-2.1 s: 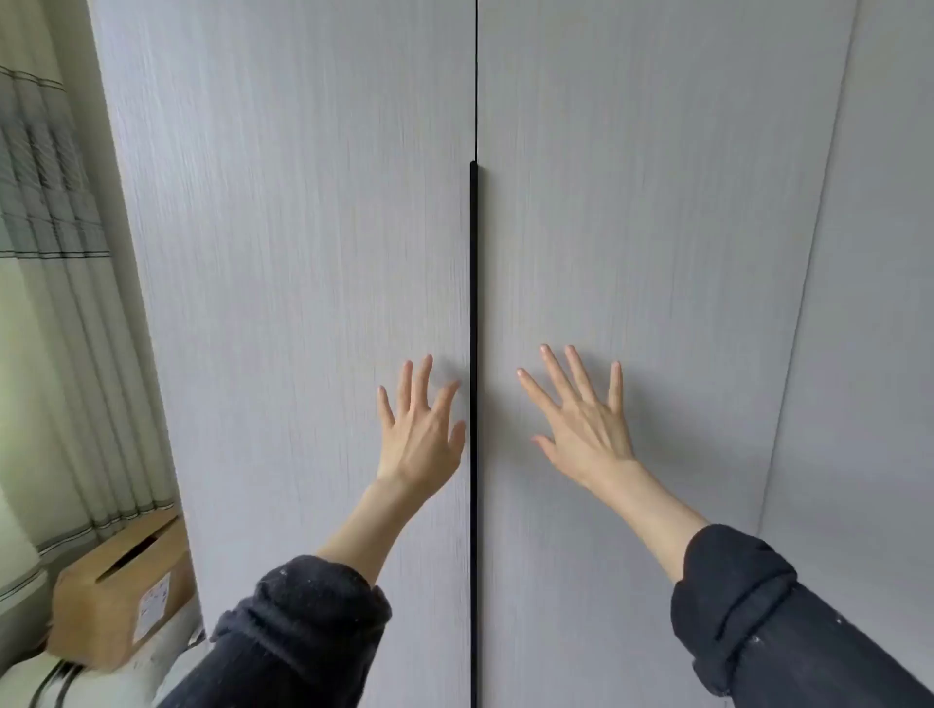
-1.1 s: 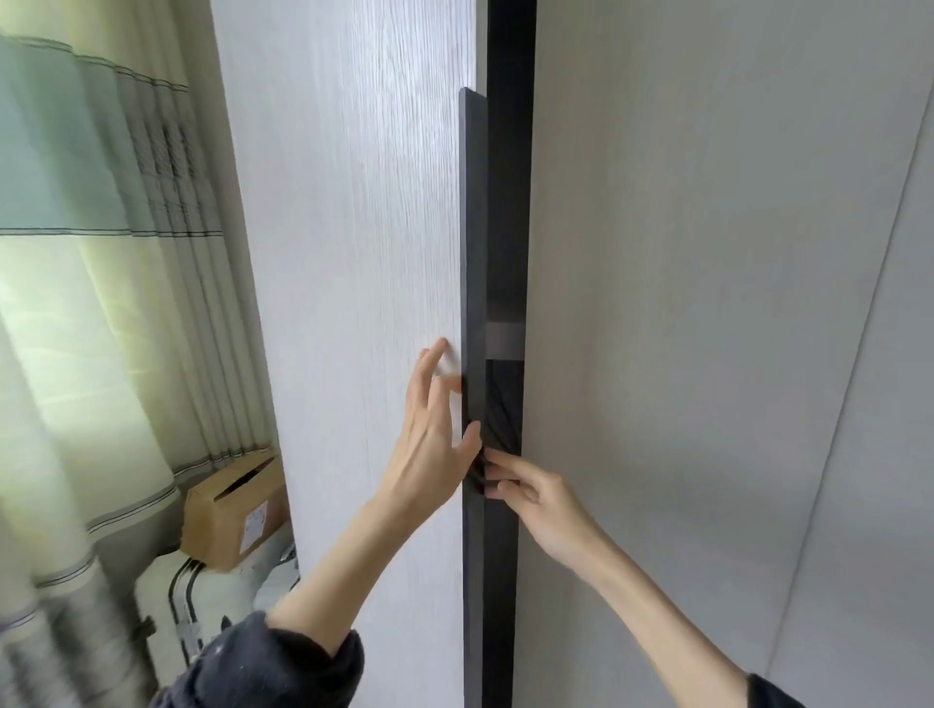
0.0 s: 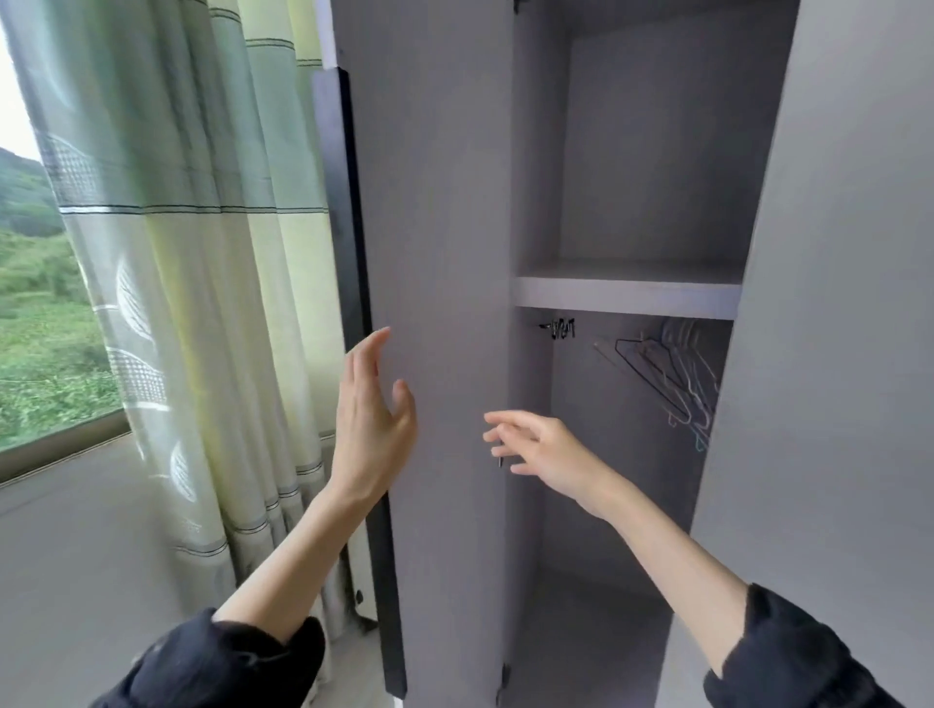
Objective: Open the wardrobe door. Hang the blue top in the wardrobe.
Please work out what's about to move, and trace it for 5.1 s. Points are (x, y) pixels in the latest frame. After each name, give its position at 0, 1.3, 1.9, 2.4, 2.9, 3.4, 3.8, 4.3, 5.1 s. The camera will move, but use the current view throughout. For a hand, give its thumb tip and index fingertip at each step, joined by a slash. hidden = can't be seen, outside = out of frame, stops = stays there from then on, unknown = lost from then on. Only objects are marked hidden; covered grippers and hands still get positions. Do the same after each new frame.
wardrobe door with long black handle: (430, 365) (531, 502) stops
plain grey wardrobe door: (832, 365) outside outside outside outside hidden hidden hidden hidden
left hand: (395, 382)/(387, 328) (765, 337)/(799, 299) outside outside unknown
right hand: (498, 427)/(481, 418) (827, 383)/(833, 332) outside outside unknown

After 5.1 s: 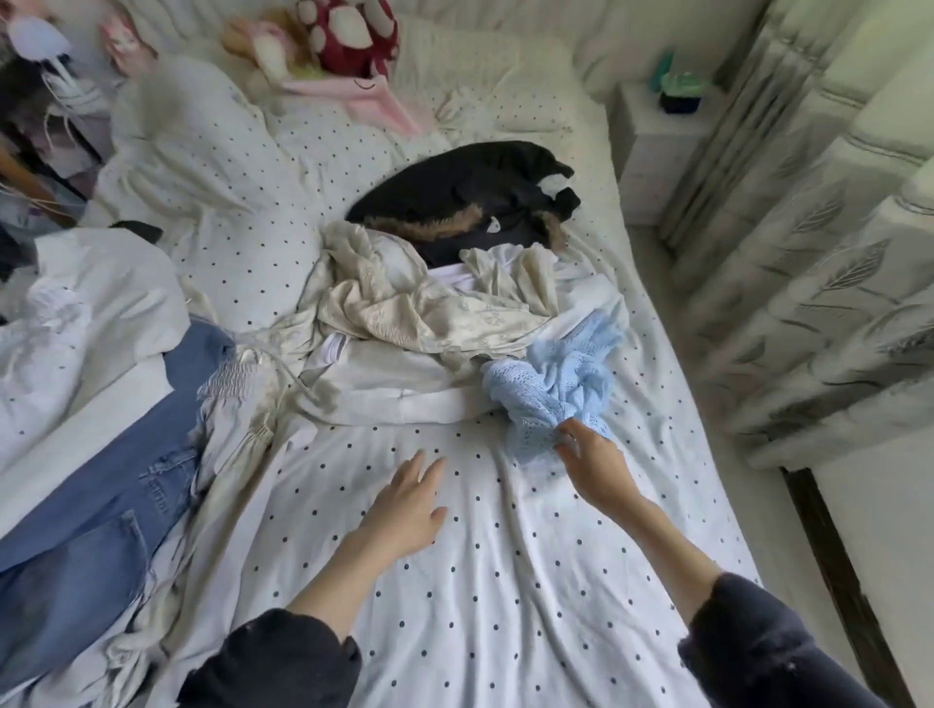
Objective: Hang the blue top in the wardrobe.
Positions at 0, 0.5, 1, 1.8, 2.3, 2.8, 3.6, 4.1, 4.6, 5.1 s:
light blue knit top: (555, 387) (745, 632) hidden hidden hidden hidden hidden hidden hidden hidden
left hand: (442, 499)/(441, 449) (755, 643)/(786, 602) unknown
right hand: (559, 443)/(553, 435) outside unknown

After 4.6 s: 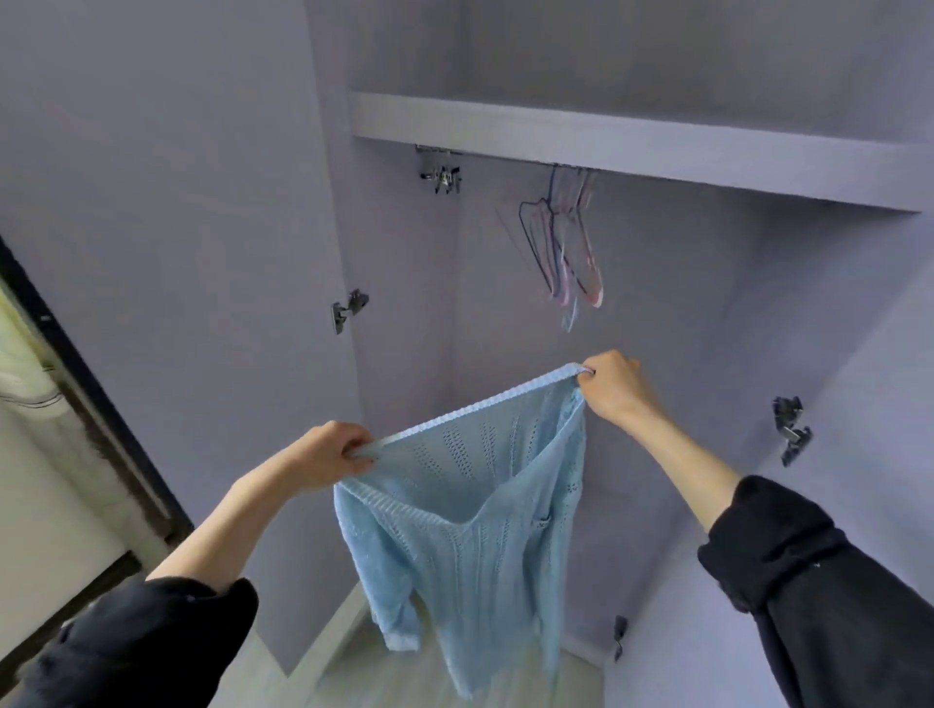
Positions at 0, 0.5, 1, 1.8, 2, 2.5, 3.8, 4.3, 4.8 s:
light blue knit top: (467, 533) (505, 441) (478, 385) (494, 355) (500, 361) (505, 385) (477, 402) (481, 381) (485, 379)
white wire hanger: hidden hidden hidden (612, 261) (627, 257) (647, 308) (555, 381) (531, 343) (523, 333)
left hand: (369, 457)/(369, 451) (425, 358)/(428, 357) (479, 293)/(490, 287) (476, 278)/(481, 277) (480, 284)/(485, 283) (500, 301)/(505, 299) (493, 344)/(488, 339) (516, 322)/(517, 322) (496, 295)/(501, 296)
right hand: (596, 375)/(597, 390) (629, 356)/(607, 356) (619, 287)/(610, 293) (612, 261)/(604, 257) (625, 249)/(620, 264) (651, 305)/(648, 320) (558, 364)/(548, 368) (532, 324)/(525, 319) (537, 342)/(539, 350)

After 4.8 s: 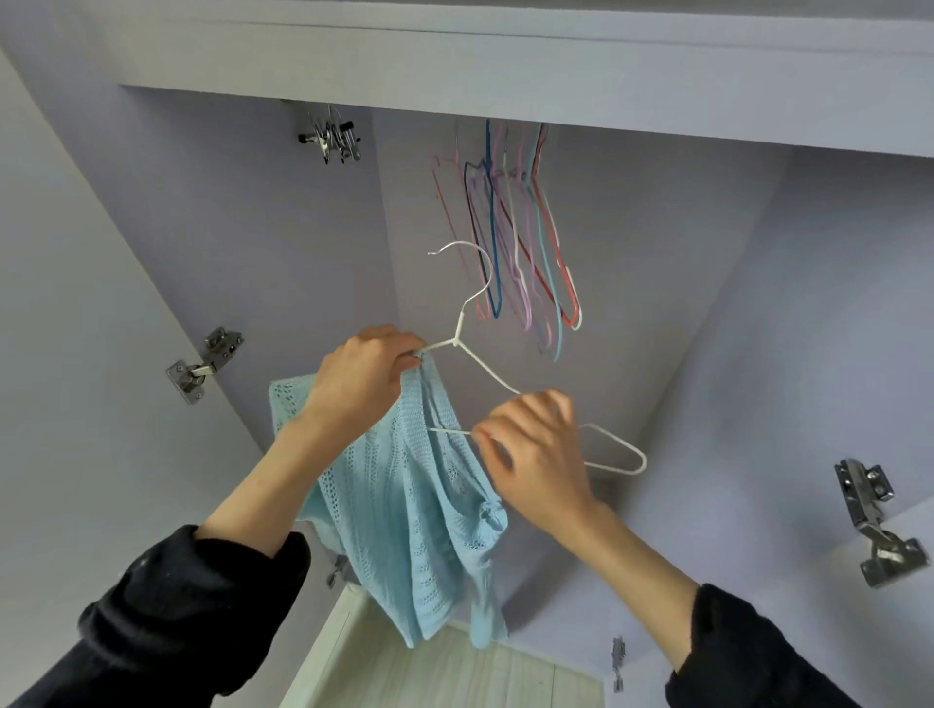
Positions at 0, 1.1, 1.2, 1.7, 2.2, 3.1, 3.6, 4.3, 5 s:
light blue knit top: (401, 496) (395, 483) (407, 486) (429, 492) (445, 491) (456, 493) (433, 477) (432, 462) (563, 560)
white wire hanger: (460, 401) (395, 382) (411, 379) (423, 377) (453, 376) (474, 375) (417, 347) (438, 342) (566, 447)
left hand: (411, 345)/(420, 342) (342, 349)/(357, 343) (357, 347)/(372, 344) (375, 344)/(383, 346) (383, 346)/(393, 343) (380, 368)/(389, 374) (317, 347)/(330, 343) (331, 347)/(344, 345) (473, 398)/(484, 403)
right hand: (482, 421)/(486, 434) (555, 408)/(557, 408) (549, 399)/(550, 401) (505, 395)/(485, 376) (438, 337)/(452, 367) (471, 322)/(467, 352) (567, 351)/(560, 342) (559, 356)/(560, 310) (588, 437)/(569, 435)

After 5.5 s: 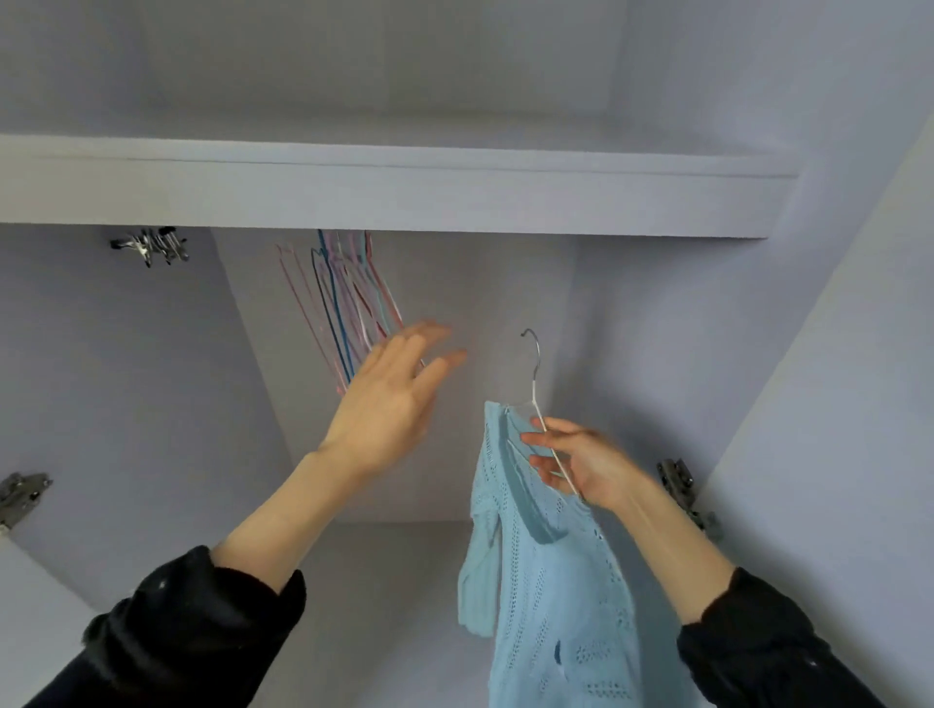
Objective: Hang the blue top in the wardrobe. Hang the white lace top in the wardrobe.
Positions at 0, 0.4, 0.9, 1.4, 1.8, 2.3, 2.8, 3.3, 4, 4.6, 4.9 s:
light blue knit top: (555, 577) (532, 510) (544, 421) (572, 436) (561, 460) (561, 460) hidden hidden hidden hidden hidden
white wire hanger: (543, 453) (570, 368) (582, 293) (617, 285) (623, 289) hidden hidden hidden hidden hidden hidden
left hand: (414, 387)/(453, 350) (391, 280)/(454, 192) (399, 281)/(463, 195) (402, 282)/(468, 191) (409, 356)/(435, 277) outside unknown
right hand: (530, 445)/(523, 423) (559, 384)/(548, 341) (574, 297)/(578, 275) (612, 314)/(621, 296) (536, 337)/(536, 314) outside unknown

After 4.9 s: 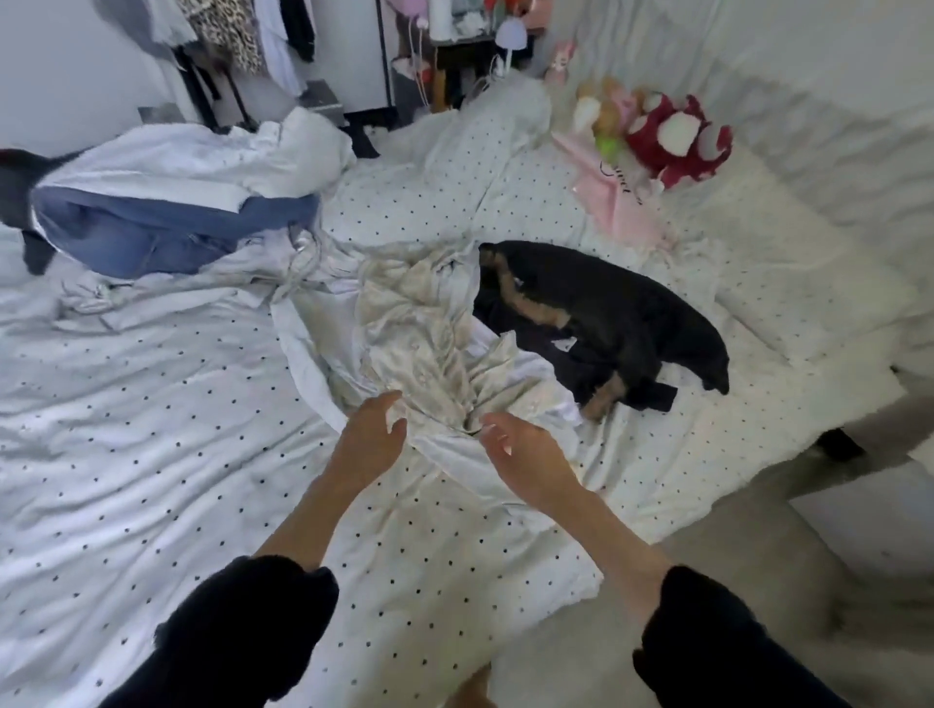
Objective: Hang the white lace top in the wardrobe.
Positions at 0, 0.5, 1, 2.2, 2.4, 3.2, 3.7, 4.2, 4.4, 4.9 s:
cream-white lace top: (430, 343) (430, 343) (448, 338) (439, 326) (442, 327) (401, 351) (408, 347) (407, 355) (415, 347) (458, 317)
left hand: (401, 421)/(397, 392) (385, 330)/(356, 320) (464, 341)/(475, 329) (434, 365)/(422, 339) (493, 419)/(479, 377) (277, 467)/(262, 450) (351, 385)/(348, 365) (310, 396)/(305, 382) (352, 360)/(314, 340) (419, 228)/(421, 247)
right hand: (484, 432)/(477, 418) (461, 326)/(457, 325) (502, 318)/(500, 328) (508, 391)/(515, 372) (513, 385)/(513, 397) (420, 367)/(425, 348) (481, 394)/(484, 407) (419, 326)/(414, 330) (410, 298)/(407, 304) (448, 224)/(432, 212)

